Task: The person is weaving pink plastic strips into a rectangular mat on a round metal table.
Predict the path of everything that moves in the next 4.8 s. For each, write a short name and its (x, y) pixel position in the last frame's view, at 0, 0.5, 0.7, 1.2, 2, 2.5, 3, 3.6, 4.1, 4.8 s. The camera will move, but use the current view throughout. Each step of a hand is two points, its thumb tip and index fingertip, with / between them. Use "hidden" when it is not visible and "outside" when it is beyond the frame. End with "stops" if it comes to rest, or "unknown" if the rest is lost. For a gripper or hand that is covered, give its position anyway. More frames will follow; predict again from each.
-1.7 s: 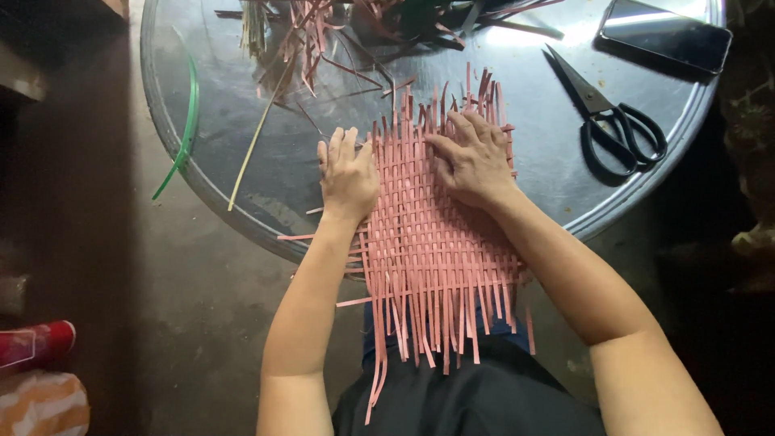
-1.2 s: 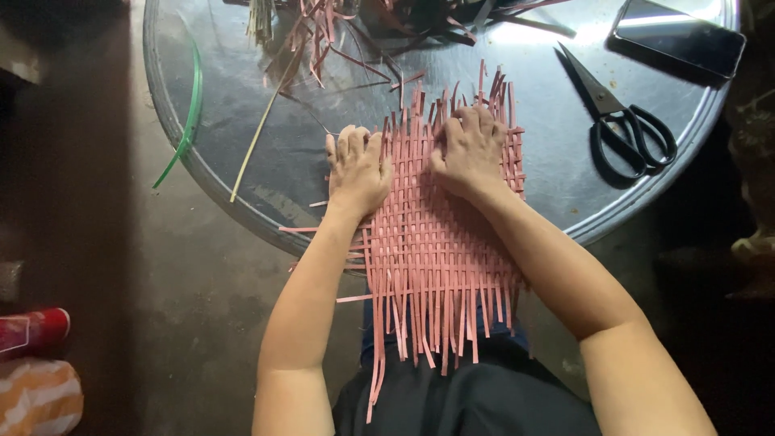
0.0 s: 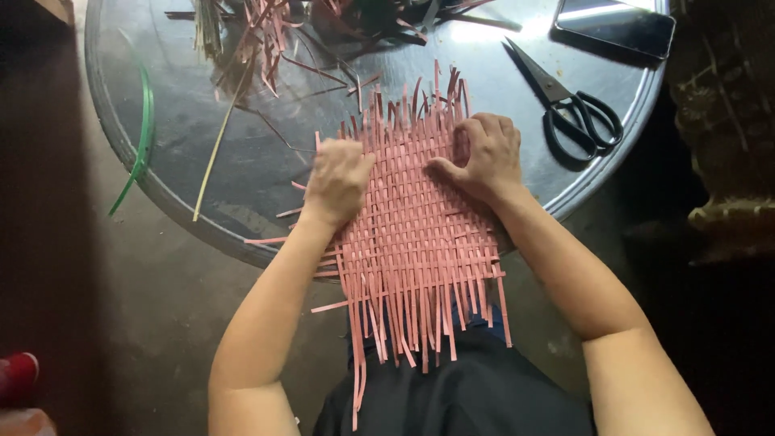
left hand: (360, 169)/(368, 161) (408, 161)/(404, 158) (403, 164)/(404, 155) (417, 162)/(402, 150) (418, 156)/(410, 149) (422, 153)/(411, 151) (426, 150)/(431, 141) (447, 150)/(433, 143) (450, 149)/(448, 141) (448, 151)/(445, 136)
right hand: (432, 163)/(459, 130) (431, 166)/(451, 135) (434, 166)/(451, 134) (434, 161)/(452, 139) (431, 152)/(441, 140) (452, 155)/(478, 126) (449, 161)/(474, 125) (451, 162)/(473, 134) (473, 149)/(481, 129) (470, 154)/(473, 126)

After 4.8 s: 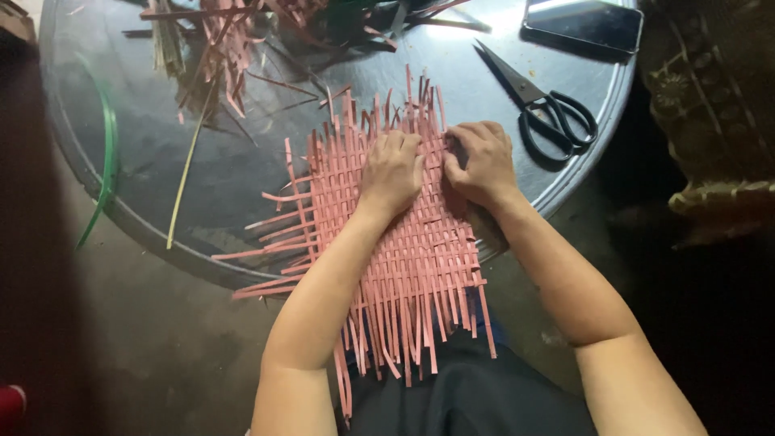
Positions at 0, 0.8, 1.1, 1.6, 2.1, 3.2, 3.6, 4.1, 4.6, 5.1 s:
pink woven mat: (392, 218) (393, 220) (393, 219) (393, 219) (395, 217) (413, 182) (456, 192) (434, 212) (429, 210) (427, 211)
left hand: (424, 158)/(420, 143) (319, 236)/(310, 233) (320, 248)/(304, 245) (331, 244)/(311, 244) (343, 243)/(321, 236) (240, 280)/(231, 269) (293, 264)/(283, 249) (358, 234)/(338, 199) (375, 216)/(339, 179) (371, 221)/(350, 173)
right hand: (446, 160)/(447, 131) (436, 161)/(441, 129) (416, 186)/(421, 147) (414, 188)/(422, 139) (415, 178)/(429, 127) (501, 193)/(498, 176) (491, 242)/(489, 227) (446, 344)/(444, 350) (390, 218)/(379, 197) (374, 222)/(369, 166)

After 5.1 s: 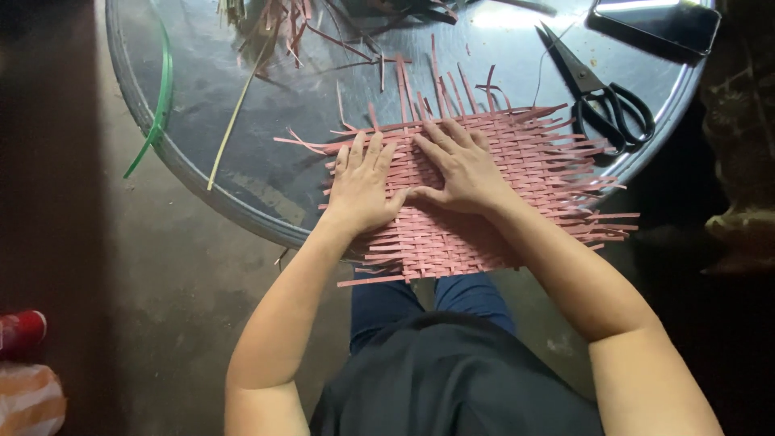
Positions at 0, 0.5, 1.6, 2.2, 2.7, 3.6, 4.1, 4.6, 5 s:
left hand: (406, 196)/(392, 144) (406, 196)/(392, 142) (401, 176)/(392, 126) (389, 169)/(375, 138) (381, 178)/(371, 139) (382, 174)/(369, 138) (377, 168)/(369, 138) stops
right hand: (413, 197)/(415, 138) (410, 199)/(414, 138) (409, 212)/(411, 138) (407, 213)/(410, 137) (396, 166)/(381, 152) (398, 153)/(387, 138) (405, 190)/(392, 182) (405, 190)/(394, 183) (408, 246)/(418, 173)

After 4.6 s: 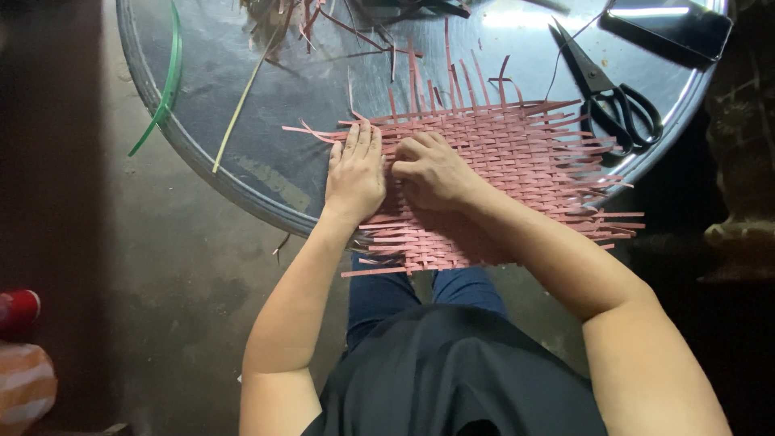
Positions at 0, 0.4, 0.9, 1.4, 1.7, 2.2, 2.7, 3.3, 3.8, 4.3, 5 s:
pink woven mat: (472, 188) (473, 186) (470, 188) (452, 180) (450, 181) (454, 184) (454, 181) (457, 180) (461, 179) stops
left hand: (383, 160)/(377, 130) (383, 159)/(377, 130) (389, 167)/(377, 132) (419, 173)/(398, 135) (426, 171)/(401, 138) (434, 183)/(409, 141) (430, 182)/(411, 136) (424, 175)/(421, 143) (524, 288)/(553, 262) (513, 340)/(542, 349) (401, 136)/(395, 106)
right hand: (411, 182)/(400, 175) (411, 238)/(425, 166) (437, 214)/(474, 145) (439, 193)/(460, 141) (437, 195)/(459, 142) (439, 196)/(460, 141) (435, 197)/(457, 139) (438, 201)/(454, 139) stops

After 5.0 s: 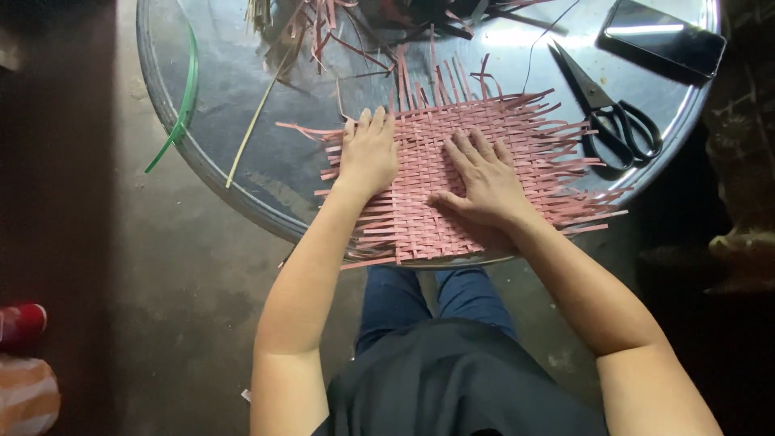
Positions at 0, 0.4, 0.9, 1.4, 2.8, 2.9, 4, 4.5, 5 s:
left hand: (397, 143)/(391, 116) (398, 145)/(388, 113) (411, 144)/(402, 117) (407, 147)/(402, 130) (395, 140)/(392, 122) (394, 141)/(391, 122) (398, 147)/(391, 127) stops
right hand: (431, 201)/(445, 142) (431, 200)/(446, 144) (412, 133)/(415, 124) (390, 85)/(390, 72) (408, 119)/(410, 121) (407, 117)/(410, 119) (392, 107)/(398, 110) (399, 107)/(395, 104) (398, 111)/(401, 110)

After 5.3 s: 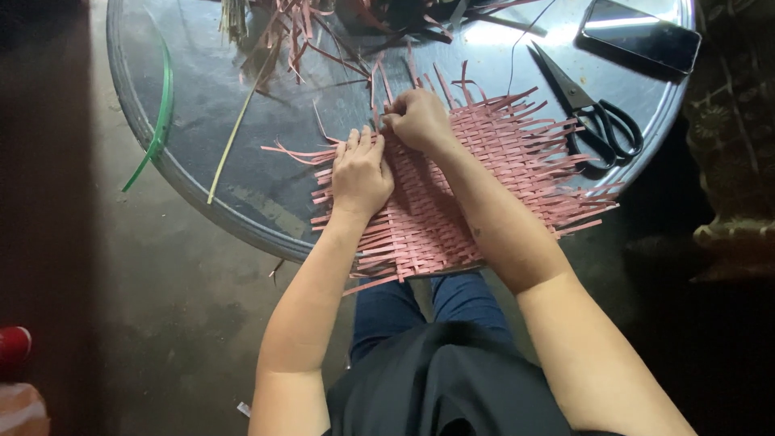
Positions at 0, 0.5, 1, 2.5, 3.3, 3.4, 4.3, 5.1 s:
left hand: (382, 162)/(382, 139) (383, 162)/(383, 142) (387, 158)/(380, 145) (373, 143)/(373, 151) (372, 148)/(372, 154) stops

